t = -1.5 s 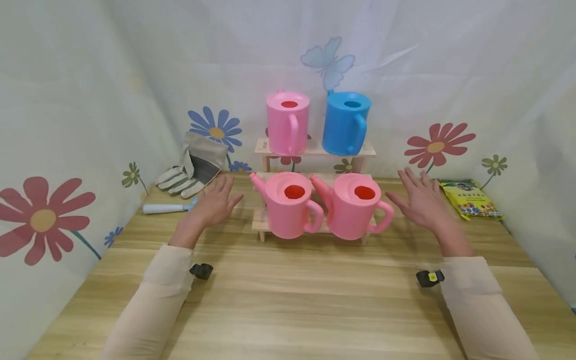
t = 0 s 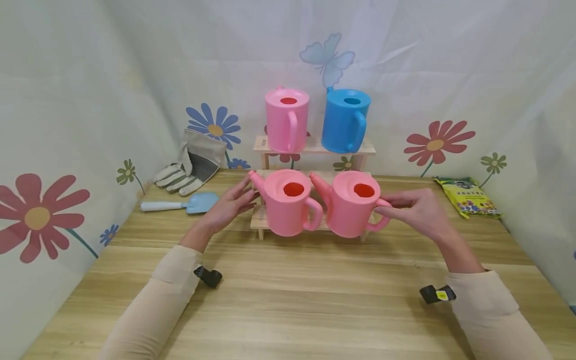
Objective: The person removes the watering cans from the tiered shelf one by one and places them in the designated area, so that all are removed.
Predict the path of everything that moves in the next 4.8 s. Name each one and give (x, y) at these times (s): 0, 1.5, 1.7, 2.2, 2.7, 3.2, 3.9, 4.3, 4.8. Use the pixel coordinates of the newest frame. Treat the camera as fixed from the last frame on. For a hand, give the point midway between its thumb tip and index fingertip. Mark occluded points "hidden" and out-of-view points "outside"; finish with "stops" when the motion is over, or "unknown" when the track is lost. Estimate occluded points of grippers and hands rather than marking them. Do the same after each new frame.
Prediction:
coral pink watering can: (352, 204) (425, 167) (410, 174) (397, 184) (395, 184) (394, 183) (384, 182) stops
right hand: (369, 202) (440, 169) (419, 178) (402, 184) (398, 185) (398, 184) (386, 185) (392, 168) (318, 199)

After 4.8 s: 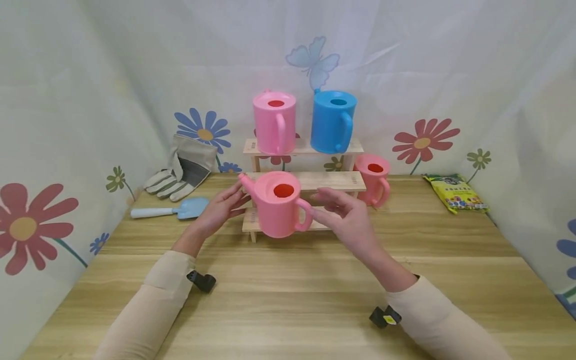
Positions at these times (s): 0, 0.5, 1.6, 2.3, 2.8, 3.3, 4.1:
coral pink watering can: (277, 204) (277, 203) (306, 179) (428, 130) (420, 160) (411, 171) (402, 178)
right hand: (308, 199) (295, 203) (332, 179) (452, 140) (434, 161) (419, 174) (408, 182)

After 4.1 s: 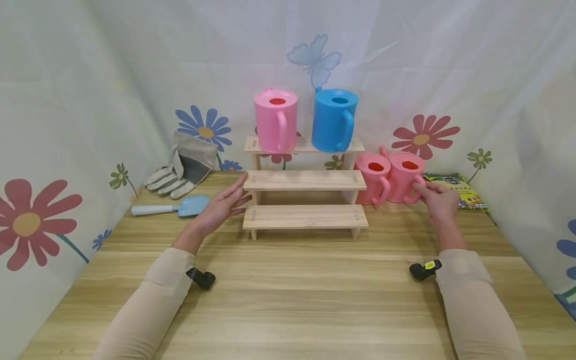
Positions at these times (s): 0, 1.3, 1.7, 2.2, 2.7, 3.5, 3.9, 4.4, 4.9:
blue watering can: (334, 120) (334, 120) (333, 120) (333, 122) (357, 131) (401, 176) (398, 195) (391, 203) (390, 214)
right hand: (408, 181) (344, 118) (339, 113) (343, 116) (371, 130) (417, 181) (414, 197) (403, 208) (400, 220)

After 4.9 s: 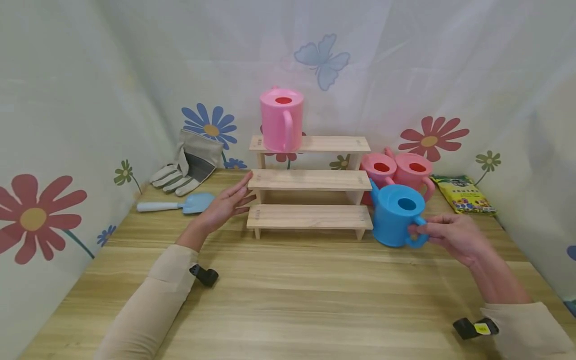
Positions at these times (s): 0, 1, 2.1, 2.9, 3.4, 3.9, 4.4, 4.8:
light pink watering can: (283, 120) (283, 120) (283, 120) (281, 120) (283, 121) (287, 123) (339, 126) (414, 152)
right hand: (406, 222) (414, 214) (297, 138) (282, 117) (289, 115) (296, 119) (354, 129) (435, 154)

